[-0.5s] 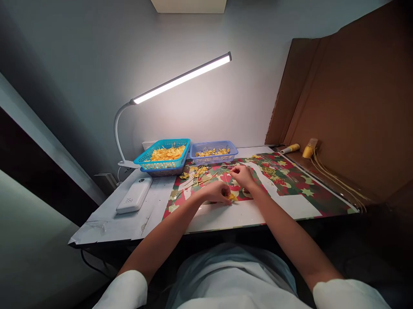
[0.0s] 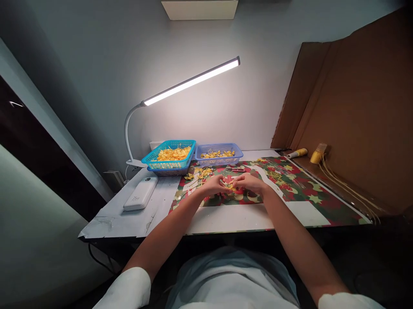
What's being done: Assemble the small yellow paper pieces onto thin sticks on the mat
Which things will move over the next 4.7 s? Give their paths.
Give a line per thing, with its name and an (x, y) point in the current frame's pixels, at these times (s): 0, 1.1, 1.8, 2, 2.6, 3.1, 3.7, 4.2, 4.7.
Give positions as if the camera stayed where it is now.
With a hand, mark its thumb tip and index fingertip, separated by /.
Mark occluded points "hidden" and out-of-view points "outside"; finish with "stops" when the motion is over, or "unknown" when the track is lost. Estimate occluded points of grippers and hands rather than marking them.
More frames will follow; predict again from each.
yellow paper flower: (230, 185) (229, 178) stops
left hand: (233, 193)/(225, 185) (232, 181)/(227, 183) (231, 180)/(227, 175) (231, 178)/(228, 177) (231, 182)/(225, 178) (232, 180)/(229, 180) stops
right hand: (233, 184)/(235, 188) (233, 178)/(234, 182) stops

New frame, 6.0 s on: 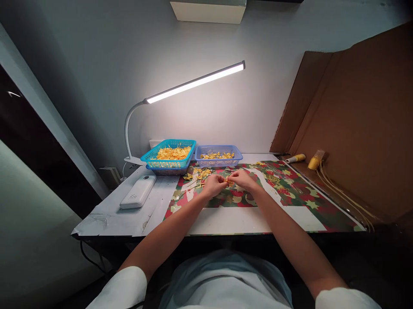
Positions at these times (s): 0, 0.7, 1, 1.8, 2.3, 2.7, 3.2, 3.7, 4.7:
yellow paper flower: (228, 181) (229, 179) (230, 178) (236, 192) (239, 187) (231, 175) stops
thin stick: hidden (246, 168) (259, 167) (255, 171) (250, 171) (246, 172) (235, 178) stops
left hand: (228, 184)/(226, 187) (231, 180)/(226, 183) (230, 178)/(227, 181) (233, 194)/(233, 192) (236, 188)/(235, 187) (231, 176)/(227, 177) stops
right hand: (228, 180)/(230, 184) (250, 165)/(248, 170) (265, 165)/(262, 167) (252, 165)/(260, 172) (236, 162)/(241, 167) (247, 166)/(249, 168) (237, 181)/(239, 186) (238, 183)/(239, 186) (237, 181)/(236, 183)

